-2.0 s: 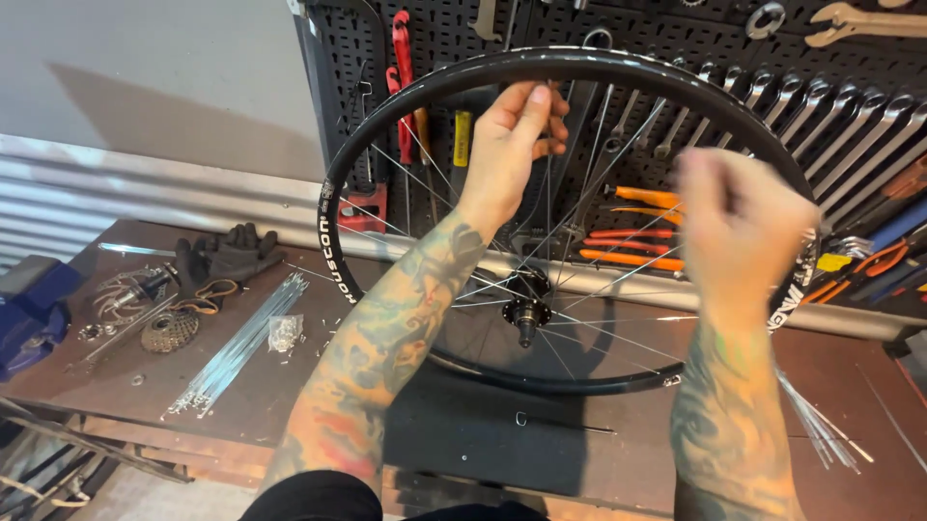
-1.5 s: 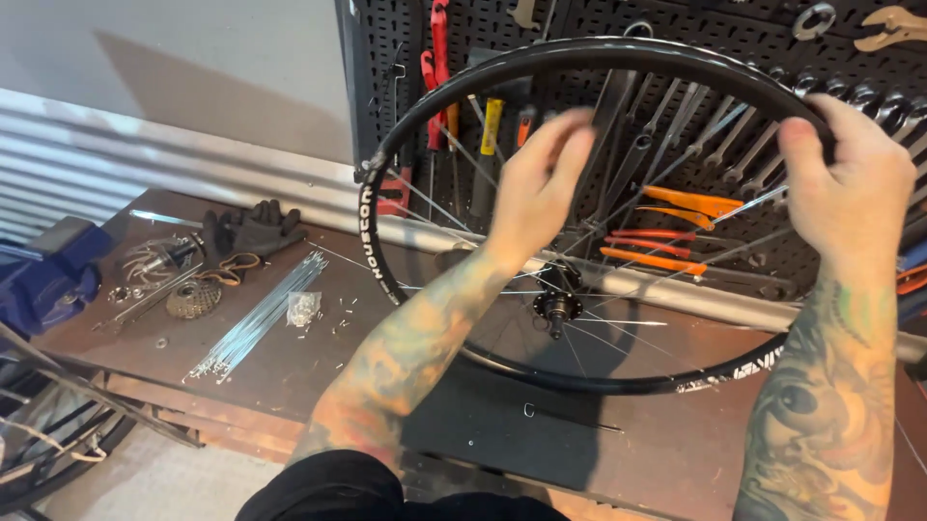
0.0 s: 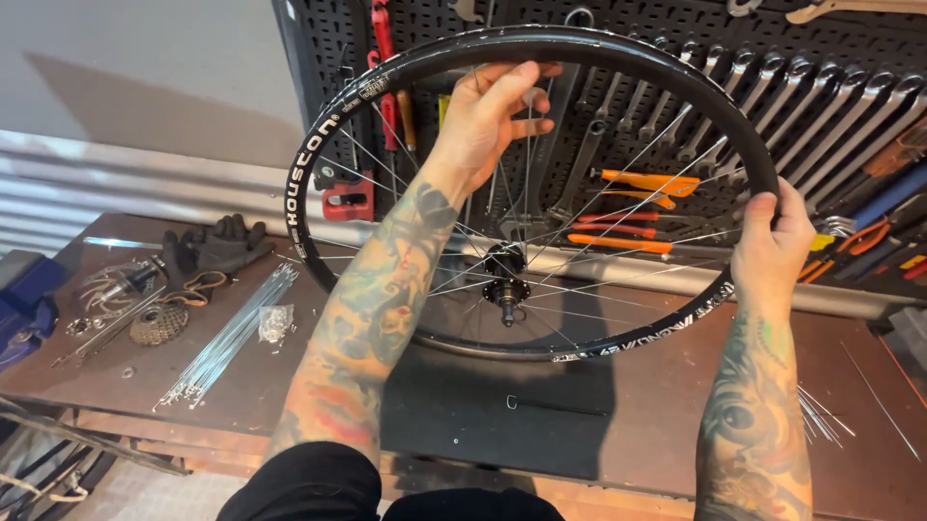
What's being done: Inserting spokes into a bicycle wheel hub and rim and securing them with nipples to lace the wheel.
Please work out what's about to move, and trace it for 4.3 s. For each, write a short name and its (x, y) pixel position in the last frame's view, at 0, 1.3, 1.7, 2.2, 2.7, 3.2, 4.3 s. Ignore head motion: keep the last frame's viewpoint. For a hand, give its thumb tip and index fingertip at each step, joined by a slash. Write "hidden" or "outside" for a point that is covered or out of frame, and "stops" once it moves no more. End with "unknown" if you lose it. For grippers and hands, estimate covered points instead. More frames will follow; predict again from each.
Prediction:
black spoked bicycle wheel: (519, 240) (528, 241) (539, 243) (530, 246) (510, 237) (498, 244) (513, 241)
left hand: (532, 70)/(543, 76) (557, 76)/(574, 82) (517, 133)/(516, 115) (469, 79)/(470, 84) (511, 77)/(511, 66) (480, 90)/(478, 105) (513, 74)/(520, 94)
right hand: (767, 188)/(754, 183) (781, 199)/(768, 193) (795, 219)/(778, 213) (796, 263)/(780, 280) (733, 237)/(745, 209) (747, 201)/(746, 177) (758, 199)/(763, 172)

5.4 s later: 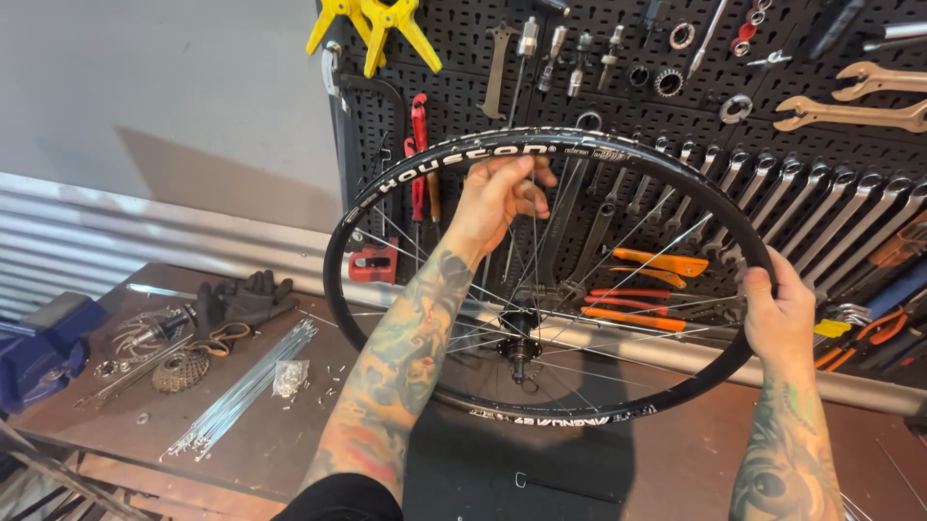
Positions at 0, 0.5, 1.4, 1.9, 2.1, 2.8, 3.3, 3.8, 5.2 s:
black spoked bicycle wheel: (532, 307) (532, 308) (532, 305) (546, 302) (555, 301) (539, 305) (526, 306) (519, 298) (514, 300)
left hand: (530, 160)/(548, 167) (533, 162)/(549, 171) (531, 164)/(544, 180) (461, 262)/(462, 255) (429, 230)/(427, 217) (475, 170)/(476, 166) (518, 157)/(530, 166) (507, 151)/(525, 156) (458, 166)/(444, 155)
right hand: (752, 265)/(747, 253) (753, 267)/(748, 256) (756, 268)/(746, 271) (779, 279)/(766, 279) (786, 281)/(775, 288) (770, 334)/(759, 334) (714, 350)/(697, 354) (715, 351)/(689, 351) (700, 344)/(687, 339)

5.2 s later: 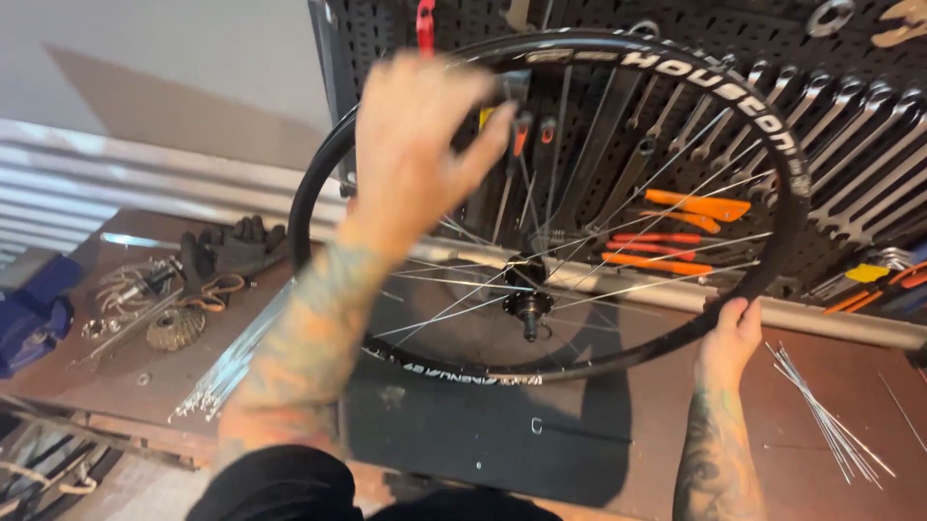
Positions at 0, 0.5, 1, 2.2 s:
black spoked bicycle wheel: (536, 249) (549, 240) (538, 237) (535, 228)
left hand: (509, 106)/(491, 90) (519, 71)/(586, 36) (507, 62)/(572, 19) (490, 68)/(458, 73)
right hand: (742, 298)/(727, 292) (656, 163)/(656, 134) (582, 59)/(561, 61) (592, 215)/(596, 228)

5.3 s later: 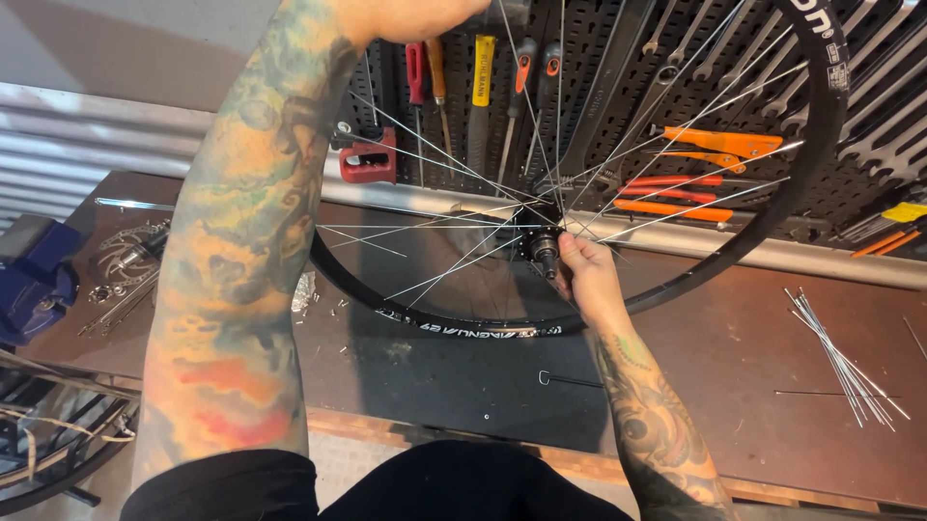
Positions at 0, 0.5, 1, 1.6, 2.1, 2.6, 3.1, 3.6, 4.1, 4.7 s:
black spoked bicycle wheel: (547, 191) (568, 200) (592, 212) (617, 282) (610, 266) (607, 264) (620, 242) (600, 251) (583, 228) (567, 230)
right hand: (562, 232)/(556, 267) (737, 330)/(770, 333) (790, 421)/(798, 334) (772, 512)/(795, 513) (745, 491)/(745, 453) (744, 492)/(731, 410) (781, 400)/(780, 329) (801, 387)/(818, 323) (804, 342)/(809, 337) (573, 353)/(572, 363)

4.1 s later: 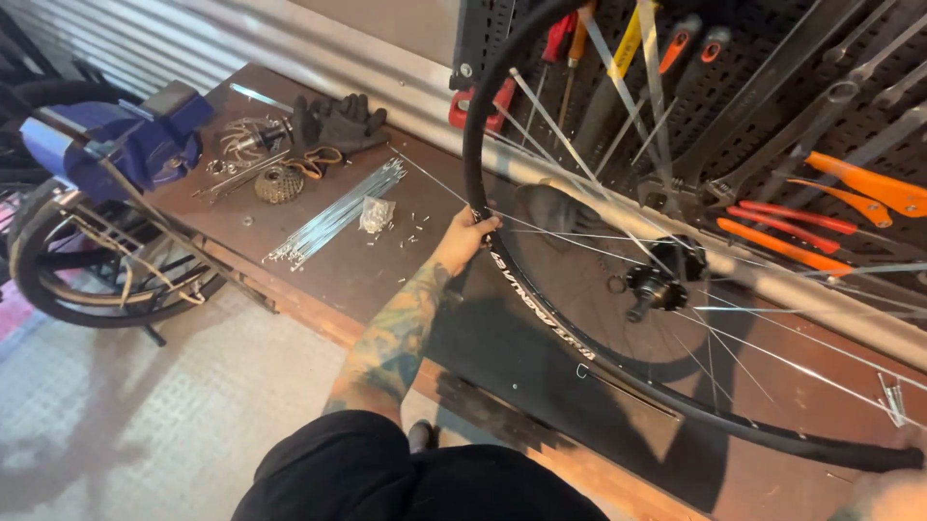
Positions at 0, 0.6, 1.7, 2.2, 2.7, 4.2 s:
black spoked bicycle wheel: (681, 246) (710, 212) (693, 223) (683, 221) (657, 206) (679, 235)
left hand: (498, 220)/(495, 208) outside outside (805, 12)/(804, 7) outside (607, 39)/(609, 7)
right hand: (885, 452)/(894, 448) (625, 362)/(620, 373) (887, 32)/(875, 31) (873, 17)/(845, 23) outside outside

